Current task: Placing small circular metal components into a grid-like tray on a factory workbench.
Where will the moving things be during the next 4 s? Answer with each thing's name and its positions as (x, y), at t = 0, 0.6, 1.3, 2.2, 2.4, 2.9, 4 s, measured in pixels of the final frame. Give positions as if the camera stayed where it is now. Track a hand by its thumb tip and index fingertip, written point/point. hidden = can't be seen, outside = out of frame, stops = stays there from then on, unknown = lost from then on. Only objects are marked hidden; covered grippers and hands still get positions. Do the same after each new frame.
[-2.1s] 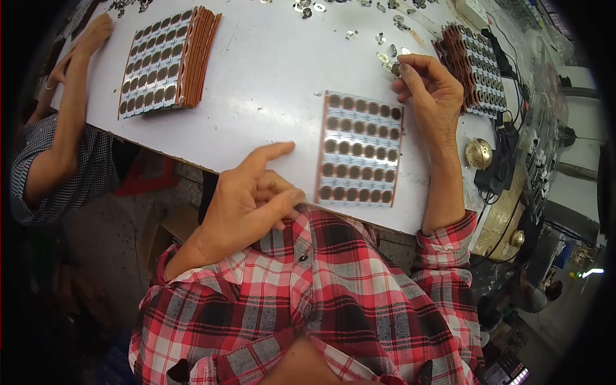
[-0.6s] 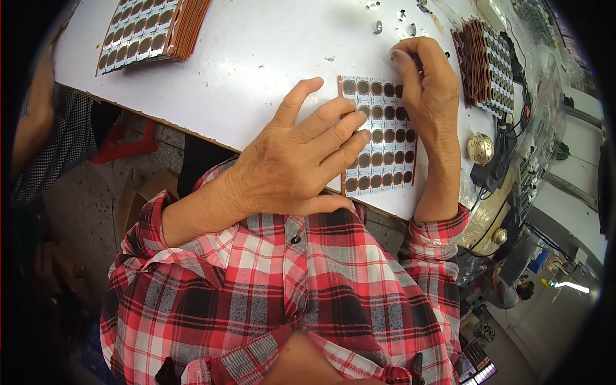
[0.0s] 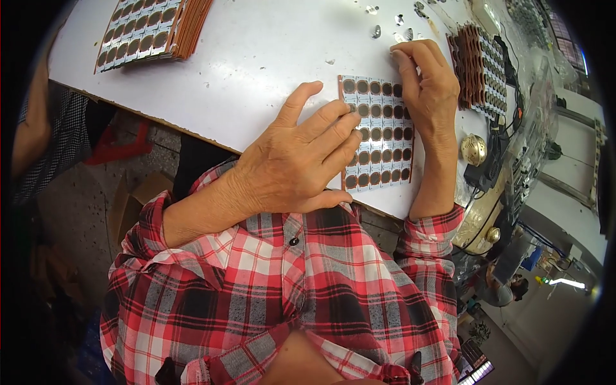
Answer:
small round metal disc: (393, 52) (369, 76) (341, 108) (340, 93) (340, 93) (338, 94) (338, 85)
left hand: (350, 198)/(352, 137) (357, 194)/(359, 128) (331, 117)/(326, 115) (355, 198)/(352, 147) stops
right hand: (400, 55)/(397, 45) (371, 82)/(369, 51) (349, 103)/(345, 87) (350, 93)/(350, 83) (352, 94)/(351, 89) (347, 95)/(346, 90) (400, 64)/(400, 54)

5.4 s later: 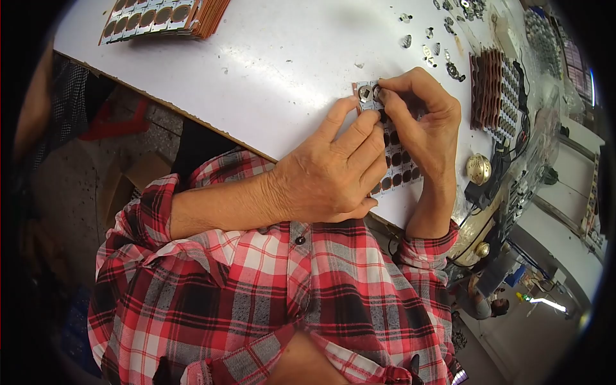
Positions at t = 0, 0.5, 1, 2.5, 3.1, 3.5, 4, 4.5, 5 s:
small round metal disc: hidden hidden (414, 72) (393, 89) (390, 88) stops
left hand: (362, 199)/(370, 155) (366, 195)/(369, 153) (364, 197)/(372, 148) (363, 198)/(373, 149) (361, 197)/(372, 146) (362, 194)/(373, 143) (362, 194)/(373, 142) (360, 195)/(372, 144) (361, 194)/(369, 145)
right hand: (388, 93)/(385, 87) (417, 52)/(416, 36) (416, 74)/(418, 66) (397, 91)/(398, 81) (404, 87)/(404, 79) (436, 67)/(437, 64) (436, 71)/(434, 58) (447, 85)/(448, 79) (441, 88)/(442, 74)

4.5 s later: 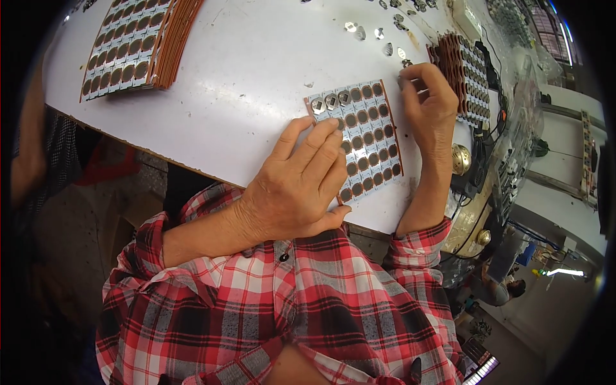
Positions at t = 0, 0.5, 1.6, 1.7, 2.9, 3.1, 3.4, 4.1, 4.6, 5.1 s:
small round metal disc: hidden (398, 81) (365, 89) (366, 90) (357, 90) stops
small round metal disc: hidden hidden hidden hidden hidden (386, 52) (390, 67) (371, 89) stops
left hand: (339, 207)/(338, 156) (339, 206)/(336, 158) (340, 204)/(345, 151) stops
right hand: (409, 82)/(409, 75) (404, 86)/(402, 72) (363, 88)/(361, 78) (364, 88)/(363, 79) (398, 53)/(397, 45) (394, 55)/(393, 50) (396, 69)/(393, 60) (378, 89)/(377, 80) (380, 91)/(375, 84) (374, 93)/(371, 86)

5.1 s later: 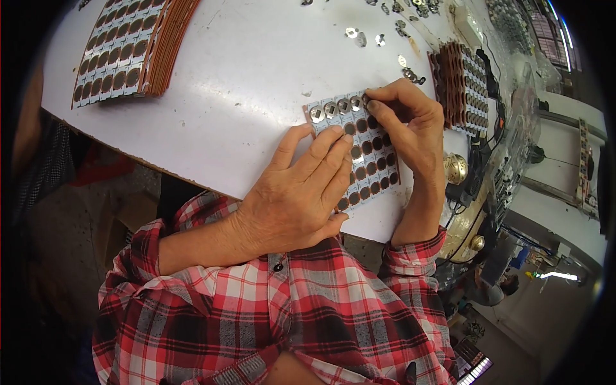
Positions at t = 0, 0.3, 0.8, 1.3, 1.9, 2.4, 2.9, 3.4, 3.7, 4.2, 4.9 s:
grid board with dark round pads: (354, 151) (353, 146) (353, 147) (353, 145) (352, 145) (354, 146) (354, 146) (341, 135) (333, 128) stops
small round metal disc: (368, 100) (338, 74) stops
small round metal disc: hidden hidden hidden (407, 81) (377, 92) (378, 94) (377, 93) (358, 75) (358, 75) (374, 76) (396, 77)
left hand: (335, 215)/(344, 160) (338, 215)/(344, 157) (334, 213)/(342, 158) (334, 212)/(342, 158) (333, 213)/(341, 158) (335, 213)/(344, 158) (335, 213)/(344, 158) (326, 206)/(330, 151) (317, 197)/(320, 140) (320, 200)/(321, 142) (320, 201)/(323, 144)
right hand: (372, 101)/(370, 94) (415, 68)/(414, 56) (408, 71)/(407, 59) (409, 79)/(406, 74) (382, 100)/(382, 92) (385, 97)/(383, 87) (382, 96)/(383, 86) (427, 89)/(424, 72) (389, 81)/(388, 69) (396, 83)/(394, 72) (396, 84)/(398, 77)

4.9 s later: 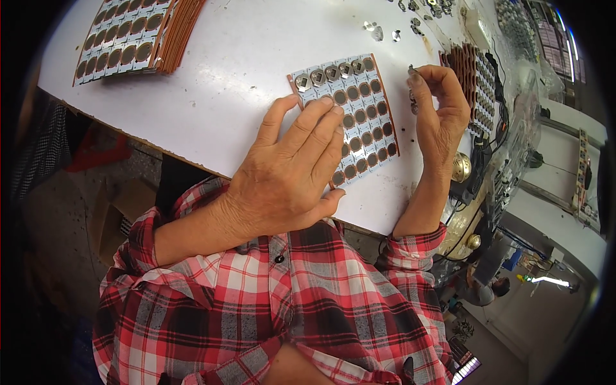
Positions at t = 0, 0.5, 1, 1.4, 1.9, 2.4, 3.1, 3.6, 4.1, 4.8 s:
small round metal disc: (412, 73) (373, 66) (369, 65) (368, 65) (358, 59) stops
small round metal disc: hidden hidden hidden hidden hidden (377, 45) (329, 87) (334, 85) (310, 100) (308, 100)
left hand: (328, 191)/(335, 133) (330, 192)/(339, 137) (330, 193)/(338, 137) (333, 193)/(339, 136) (332, 186)/(334, 132) (332, 184)/(331, 129) (329, 181)/(332, 148) (330, 180)/(332, 150) stops
right hand: (407, 79)/(411, 73) (384, 70)/(379, 62) (382, 67)/(380, 59) (377, 70)/(377, 64) (386, 60)/(384, 47) (383, 50)/(383, 44) (345, 86)/(342, 78) (347, 84)/(343, 75) (328, 94)/(327, 80) (327, 96)/(328, 86)

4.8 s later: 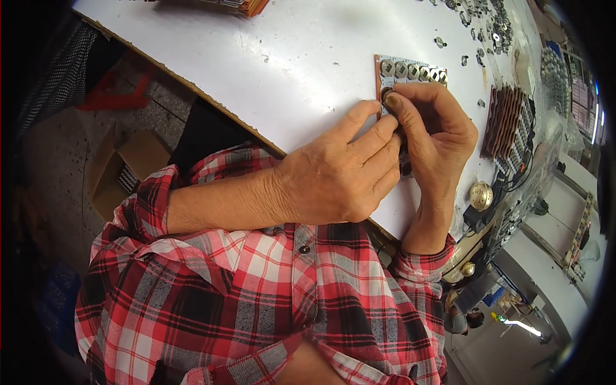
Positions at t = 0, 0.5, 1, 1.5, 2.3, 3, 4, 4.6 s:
small round metal disc: hidden hidden (438, 39) (441, 42) (422, 89) (402, 98) stops
right hand: (395, 96)/(399, 87) (388, 100)/(387, 91) (444, 48)/(445, 38) (445, 42)/(449, 49) (419, 93)/(420, 81) (405, 101)/(408, 94) (472, 124)/(471, 123) (462, 119)/(465, 107)

